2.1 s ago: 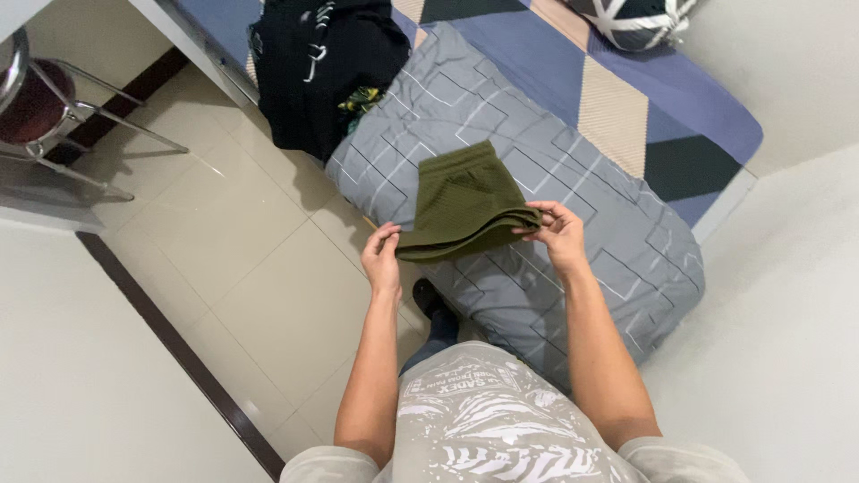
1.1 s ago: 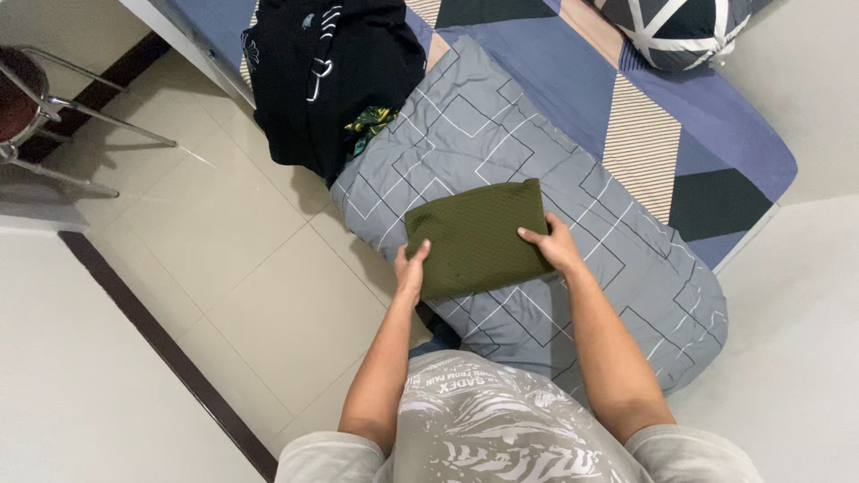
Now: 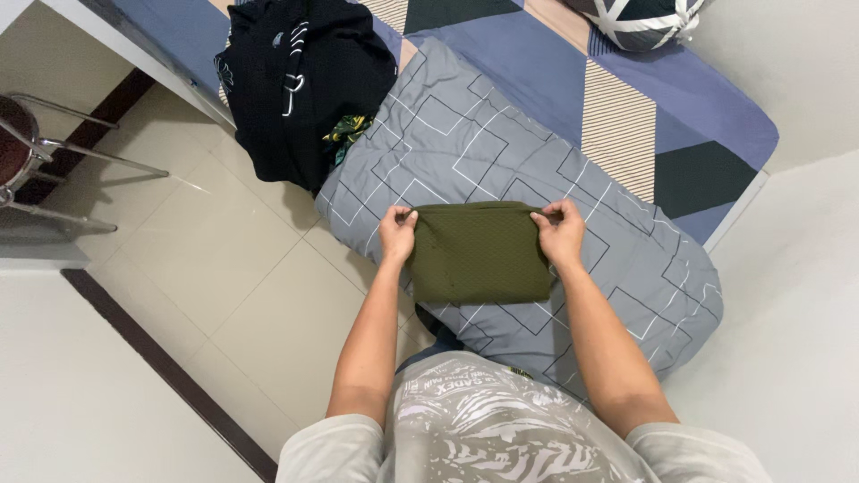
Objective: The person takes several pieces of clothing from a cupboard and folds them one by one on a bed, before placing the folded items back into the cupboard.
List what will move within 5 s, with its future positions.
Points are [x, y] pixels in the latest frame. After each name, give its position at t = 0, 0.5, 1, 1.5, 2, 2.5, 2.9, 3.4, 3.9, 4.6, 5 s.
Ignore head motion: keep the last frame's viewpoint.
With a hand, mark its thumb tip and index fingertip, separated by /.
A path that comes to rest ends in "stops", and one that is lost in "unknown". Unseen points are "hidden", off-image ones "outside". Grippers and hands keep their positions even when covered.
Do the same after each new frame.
olive green quilted shorts: [479, 252] [473, 246] [470, 242] [470, 239] [478, 240] [476, 215] [476, 214] [467, 208] [466, 205] [473, 203] [476, 210]
left hand: [416, 211]/[410, 210] [408, 200]/[401, 203] [464, 240]/[462, 210] [469, 223]/[454, 195] [467, 215]/[444, 203] [425, 196]/[393, 188] [417, 218]/[399, 211] [413, 200]/[404, 193] [413, 205]/[403, 204] [424, 196]/[417, 189] [436, 210]/[434, 204]
right hand: [535, 213]/[548, 212] [533, 199]/[545, 200] [476, 245]/[484, 208] [478, 219]/[496, 191] [502, 208]/[543, 189] [517, 195]/[553, 160] [448, 204]/[452, 173] [415, 175]/[414, 168] [424, 163]/[412, 160] [443, 171]/[424, 161] [434, 176]/[439, 163]

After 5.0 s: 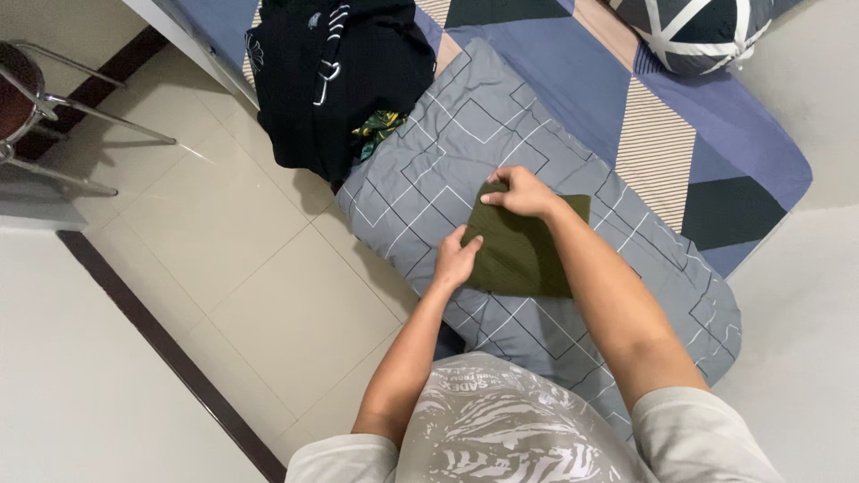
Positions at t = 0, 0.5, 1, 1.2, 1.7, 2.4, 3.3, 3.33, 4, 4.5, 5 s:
left hand: [480, 238]/[477, 229] [488, 228]/[474, 226] [493, 217]/[479, 209] [508, 204]/[485, 202] [489, 214]/[477, 223] [472, 241]/[464, 257] [503, 216]/[489, 187] [502, 215]/[486, 187] [479, 197]/[463, 194] [509, 236]/[514, 209] [496, 215]/[484, 184]
right hand: [483, 201]/[488, 186] [507, 233]/[520, 201] [574, 222]/[614, 212] [584, 211]/[601, 214] [583, 230]/[592, 238] [579, 247]/[592, 249] [563, 219]/[594, 202] [566, 218]/[601, 204] [585, 212]/[613, 202] [527, 249]/[546, 212] [560, 221]/[583, 212]

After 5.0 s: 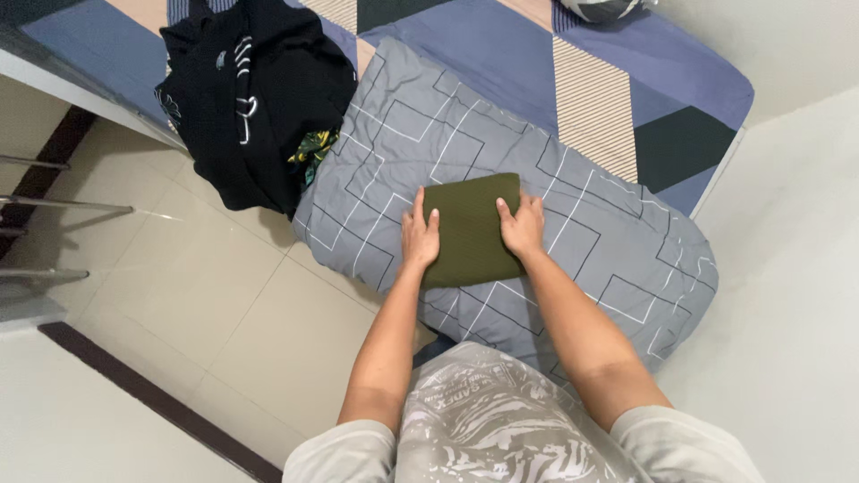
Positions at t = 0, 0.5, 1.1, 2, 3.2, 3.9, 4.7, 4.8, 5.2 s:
left hand: [437, 212]/[418, 186] [428, 215]/[411, 196] [421, 204]/[415, 211] [466, 224]/[458, 198] [432, 196]/[410, 195] [438, 213]/[432, 190] [447, 211]/[440, 204] [456, 220]/[450, 204] [454, 214]/[440, 186]
right hand: [499, 202]/[520, 188] [506, 207]/[524, 193] [516, 201]/[529, 193] [481, 227]/[489, 194] [515, 188]/[530, 177] [497, 202]/[518, 179] [478, 217]/[484, 192] [470, 222]/[473, 192] [475, 208]/[487, 179]

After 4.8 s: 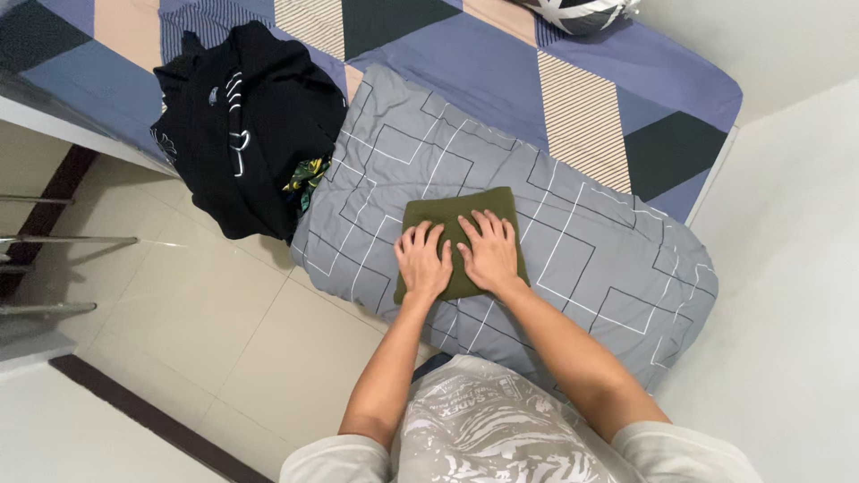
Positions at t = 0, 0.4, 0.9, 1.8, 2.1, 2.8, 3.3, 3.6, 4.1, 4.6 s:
left hand: [448, 243]/[441, 227] [446, 236]/[431, 209] [430, 235]/[412, 213] [444, 248]/[429, 218] [459, 272]/[453, 241] [434, 269]/[428, 239] [454, 260]/[448, 229] [449, 238]/[445, 209] [438, 231]/[431, 205] [432, 231]/[426, 207]
right hand: [461, 244]/[463, 215] [466, 229]/[477, 200] [478, 223]/[499, 195] [477, 253]/[495, 216] [478, 252]/[496, 216] [450, 245]/[457, 208] [469, 234]/[493, 197] [470, 230]/[497, 194] [448, 257]/[453, 223] [482, 223]/[500, 198]

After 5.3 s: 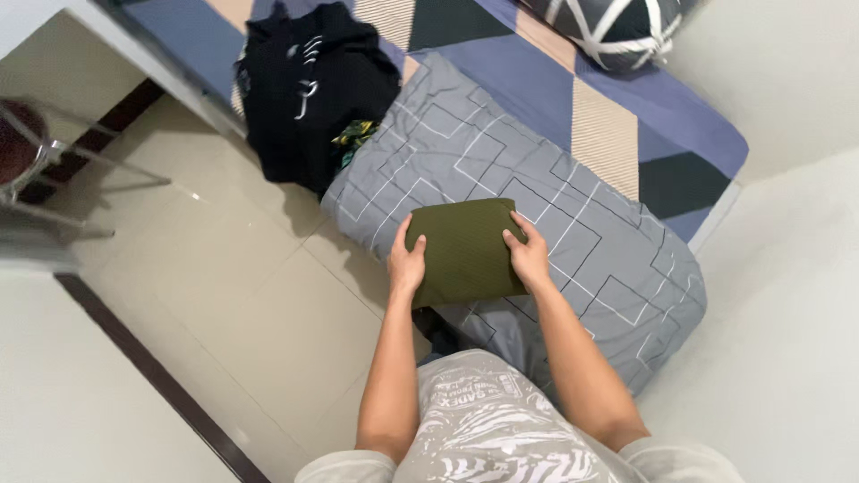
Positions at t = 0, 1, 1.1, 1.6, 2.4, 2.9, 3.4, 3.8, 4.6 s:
olive green quilted shorts: [466, 252] [303, 301] [259, 287] [64, 202] [22, 89] outside outside outside outside
left hand: [423, 238]/[409, 215] [236, 339]/[229, 322] [203, 333]/[197, 319] [59, 259]/[15, 236] [31, 140]/[1, 113] outside outside outside outside
right hand: [505, 231]/[512, 212] [364, 265]/[353, 257] [325, 246]/[312, 245] [139, 202]/[106, 161] [89, 105]/[37, 45] [32, 18]/outside outside outside outside

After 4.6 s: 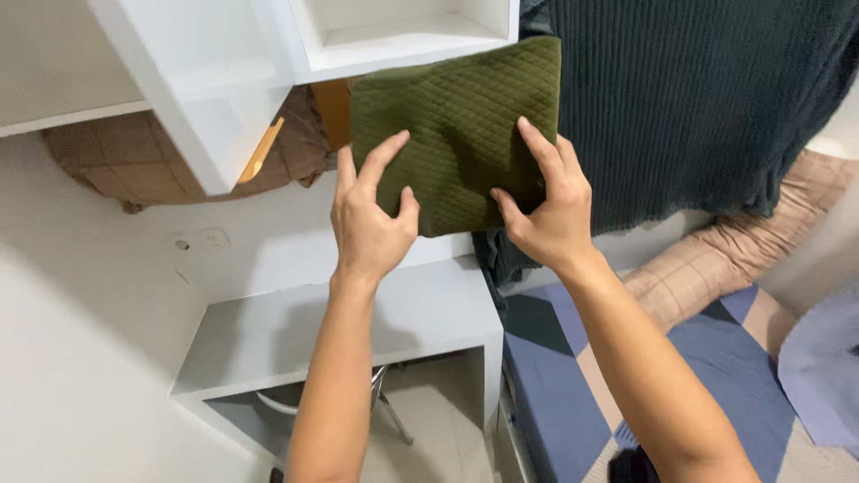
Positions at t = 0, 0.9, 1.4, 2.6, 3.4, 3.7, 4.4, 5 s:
olive green quilted shorts: [455, 137] outside outside outside outside stops
left hand: [406, 191]/[403, 131] [327, 19]/outside outside [345, 20]/outside outside outside [343, 47]/outside [344, 51]/[327, 3]
right hand: [500, 189]/[522, 119] [414, 32]/outside [400, 1]/outside [385, 18]/outside [383, 1]/outside outside [375, 40]/outside [386, 46]/outside

